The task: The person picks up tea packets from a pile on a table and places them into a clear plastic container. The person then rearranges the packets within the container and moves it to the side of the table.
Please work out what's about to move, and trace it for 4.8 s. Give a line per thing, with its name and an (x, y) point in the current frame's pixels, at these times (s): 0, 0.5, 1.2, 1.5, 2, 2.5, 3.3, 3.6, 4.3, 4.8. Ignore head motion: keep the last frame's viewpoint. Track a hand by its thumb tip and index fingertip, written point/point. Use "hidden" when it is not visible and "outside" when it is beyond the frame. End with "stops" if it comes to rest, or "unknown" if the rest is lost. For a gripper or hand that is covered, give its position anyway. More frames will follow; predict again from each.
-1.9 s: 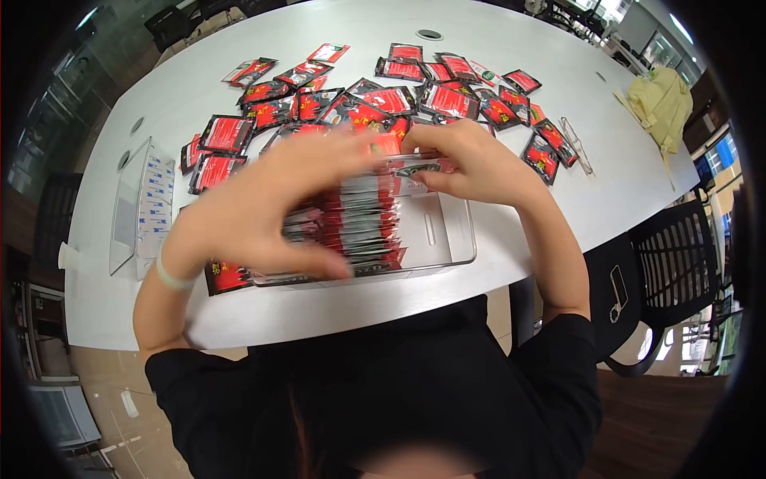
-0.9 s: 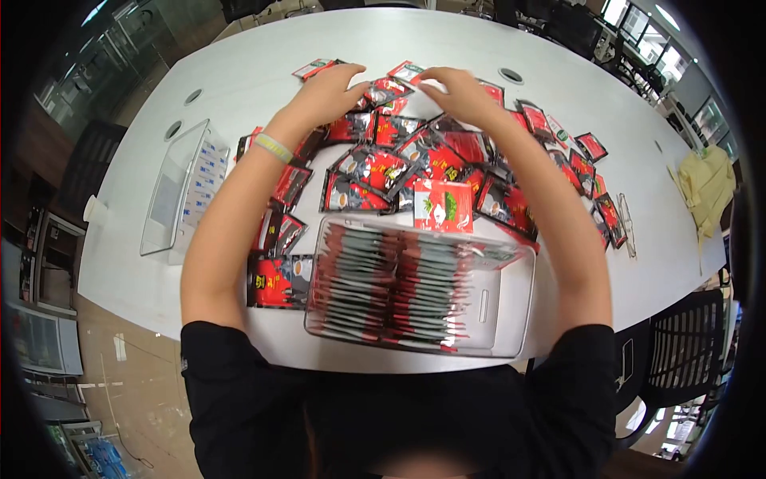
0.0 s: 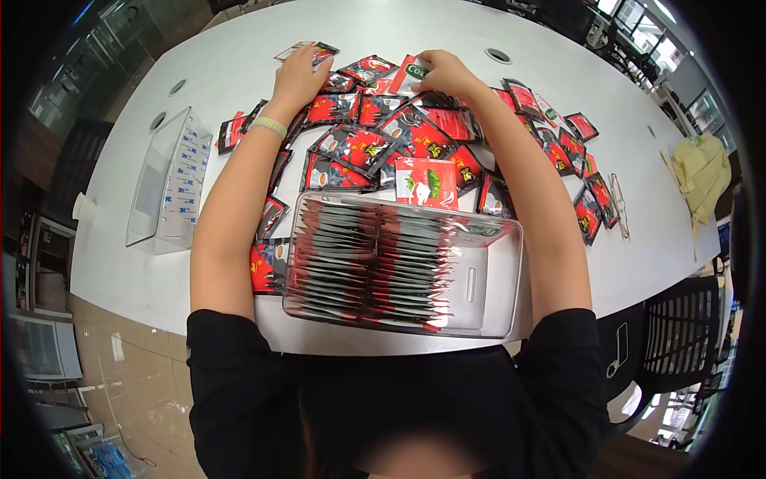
red and white Cozy tea packet: (409, 75) (534, 122) (500, 229) (509, 221) (519, 229) (479, 234) (467, 233) (467, 233) hidden hidden
red and white Cozy tea packet: (288, 51) (294, 55) (299, 58) (293, 58) (284, 53) (322, 21) (467, 146) (483, 208) (499, 224) (482, 232)
left hand: (331, 59)/(318, 47) (331, 65)/(297, 39) (290, 61)/(282, 58) (286, 62)/(274, 51) (279, 55)/(268, 47) (317, 27)/(315, 23) (363, 147)/(357, 121) (402, 238)/(400, 196) (402, 303)/(408, 297) (444, 252)/(432, 229)
right hand: (414, 88)/(417, 60) (536, 151)/(518, 123) (505, 250)/(500, 204) (510, 232)/(500, 217) (545, 263)/(530, 243) (481, 239)/(462, 183) (483, 220)/(477, 152) (530, 182)/(522, 158) (532, 203)/(531, 195) (512, 211)/(519, 214)

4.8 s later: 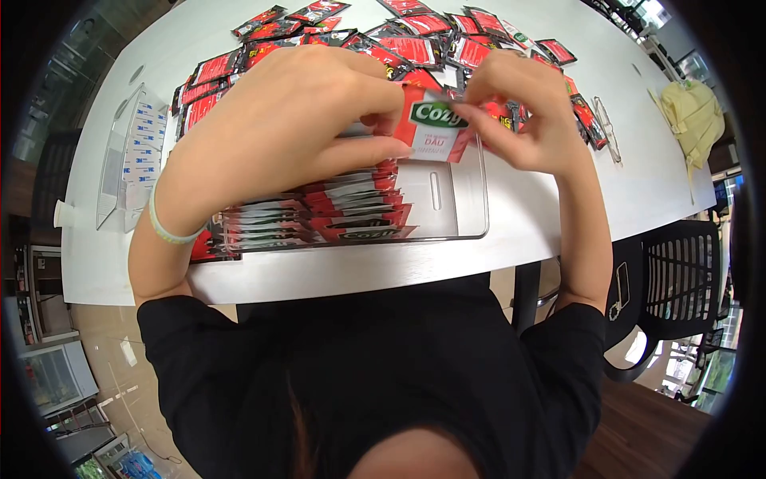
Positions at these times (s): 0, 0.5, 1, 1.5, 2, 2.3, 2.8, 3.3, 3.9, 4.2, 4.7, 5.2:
red and white Cozy tea packet: (516, 34) (516, 34) (516, 34) (529, 49) (532, 83) (543, 90) (468, 146) (432, 142) (430, 149) stops
red and white Cozy tea packet: (321, 26) (321, 26) (321, 26) (321, 26) (321, 26) (321, 26) (321, 26) (321, 26) (321, 26) (321, 26) (365, 36) (380, 39)
left hand: (388, 150)/(369, 124) (414, 112)/(405, 78) (423, 110)/(394, 112) (426, 110)/(396, 110) (423, 109)/(391, 112) (422, 110)/(392, 111) (419, 106)/(387, 115) (422, 115)/(403, 104) (394, 60)/(372, 83) (314, 38)/(318, 24) (335, 55)/(352, 48) (330, 54)/(344, 47)
right hand: (469, 104)/(477, 104) (427, 137)/(414, 102) (507, 44)/(512, 27) (532, 60)/(545, 65) (525, 74)/(529, 62) (535, 73)/(546, 68) (502, 131)/(493, 113) (452, 133)/(471, 112) (462, 57)/(465, 37) (424, 85)/(416, 51) (391, 31)/(389, 23) (400, 48)/(377, 16)

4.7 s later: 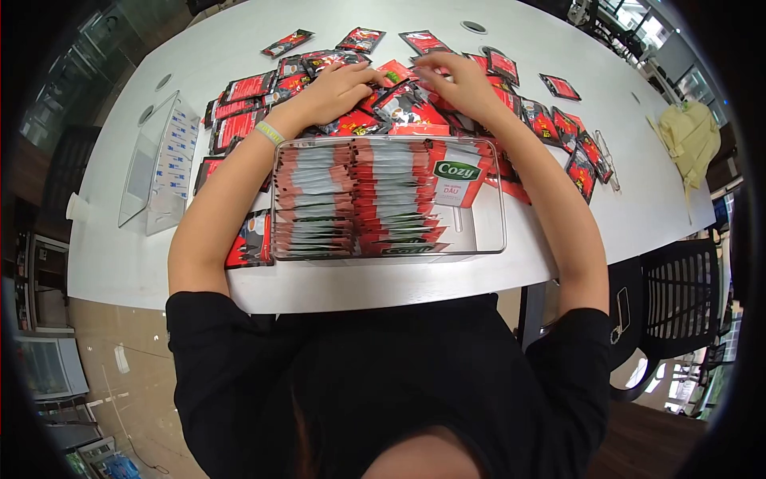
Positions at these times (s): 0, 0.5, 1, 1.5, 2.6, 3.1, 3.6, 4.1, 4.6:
red and white Cozy tea packet: (394, 73) (404, 76) (426, 61) (427, 96) (463, 156) (456, 180) stops
red and white Cozy tea packet: hidden hidden hidden hidden (432, 96) (432, 96) (429, 92) (474, 81) (480, 73)
left hand: (367, 89)/(381, 84) (364, 88)/(374, 83) (364, 87)/(374, 82) (363, 88)/(375, 82) (380, 101)/(381, 84) stops
right hand: (419, 72)/(416, 63) (424, 86)/(403, 54) (429, 69)/(423, 58) (432, 113)/(425, 79) (489, 163)/(507, 144) (459, 179)/(449, 121) (434, 95)/(447, 68) (481, 90)/(479, 87) (490, 86)/(484, 63)

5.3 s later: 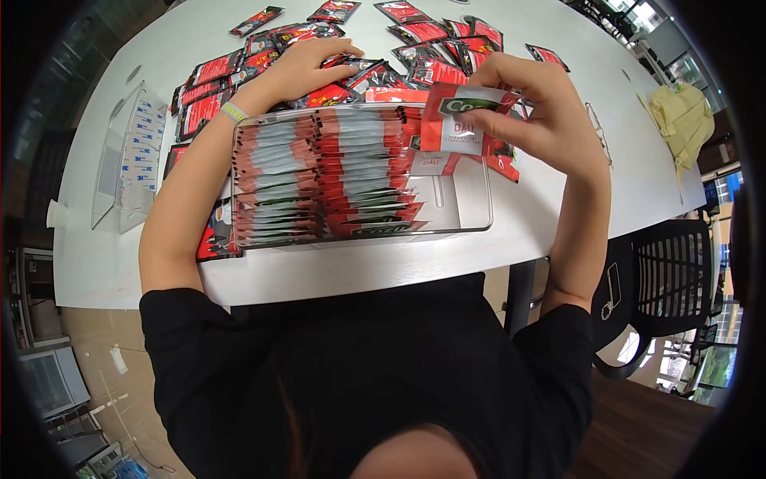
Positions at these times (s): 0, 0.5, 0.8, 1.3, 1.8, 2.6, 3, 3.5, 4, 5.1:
red and white Cozy tea packet: (462, 119) (435, 142) (431, 156) (429, 157) (432, 155) (433, 161) stops
right hand: (466, 121)/(475, 98) (436, 152)/(441, 100) (435, 161)/(419, 83) (436, 160)/(427, 104) (437, 164)/(419, 102) (426, 175)/(418, 111) (420, 156)/(420, 97) (442, 114)/(439, 99) (439, 116)/(438, 100) (530, 133)/(541, 122)

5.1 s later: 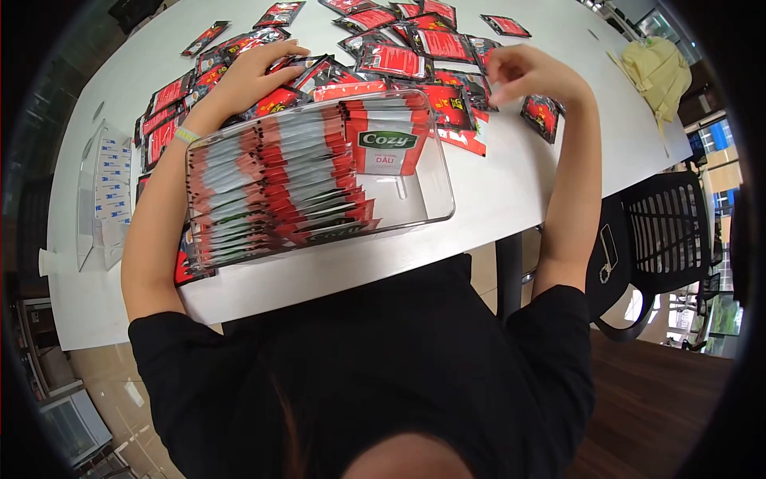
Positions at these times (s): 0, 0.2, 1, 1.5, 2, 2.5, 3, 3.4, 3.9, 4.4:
clear plastic container of tea packets: (317, 176) (317, 176) (317, 176) (317, 176) (317, 176) (316, 174) (316, 175) (313, 174) (303, 168) (302, 168)
red and white Cozy tea packet: (387, 150) (387, 150) (387, 150) (387, 150) (387, 150) (387, 150) (387, 150) (381, 144) (363, 138) (354, 132)
red and white Cozy tea packet: (467, 139) (467, 135) (474, 87) (453, 28) (426, 26) (425, 31) stops
left hand: (297, 69)/(304, 50) (299, 71)/(305, 51) (297, 70)/(302, 51) (299, 64)/(302, 51) (393, 317)/(425, 236) (376, 223)/(434, 205) (368, 209)/(439, 197) (359, 193)/(441, 175) (348, 184)/(392, 139) (357, 222)/(376, 112)
right hand: (490, 103)/(502, 90) (478, 120)/(482, 95) (477, 101)/(481, 93) (462, 28)/(468, 10) (447, 36)/(445, 14) (444, 41)/(445, 20) stops

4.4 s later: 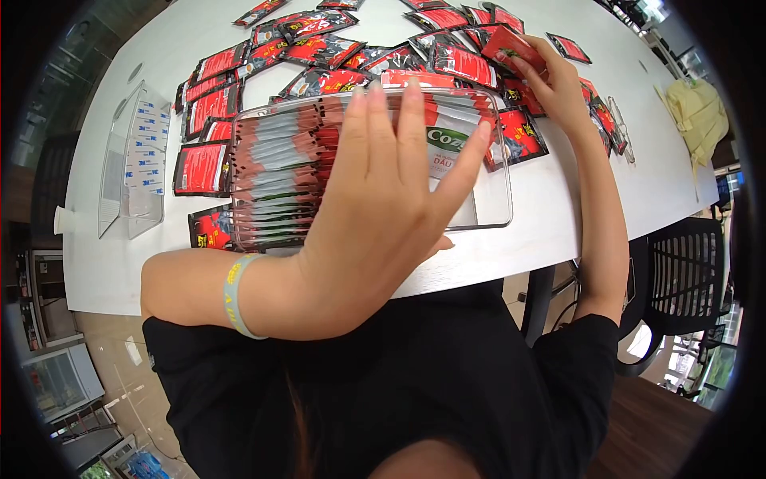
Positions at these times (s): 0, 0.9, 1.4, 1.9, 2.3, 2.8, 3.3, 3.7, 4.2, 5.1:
clear plastic container of tea packets: (367, 165) (368, 148) (368, 148) (368, 148) (368, 148) (373, 144) (379, 147) stops
red and white Cozy tea packet: (511, 51) (509, 51) (479, 75) (461, 127) (441, 134) (443, 137) (452, 145) stops
red and white Cozy tea packet: hidden hidden hidden hidden hidden hidden hidden hidden (200, 93) (192, 53)
left hand: (427, 234)/(475, 129) (448, 289)/(450, 203) (447, 241)/(435, 208) (442, 201)/(436, 197) (444, 205)/(437, 197) (269, 43)/(268, 5) (203, 72)/(191, 66) (219, 74)/(193, 87) (232, 89)/(204, 92) (205, 41)/(213, 16)
right hand: (518, 62)/(520, 40) (537, 61)/(517, 46) (505, 117)/(495, 70) (470, 137)/(450, 86) (463, 133)/(374, 60) (449, 152)/(373, 54) (497, 42)/(496, 4) (482, 119)/(456, 21) (473, 154)/(424, 53) (446, 118)/(434, 42)

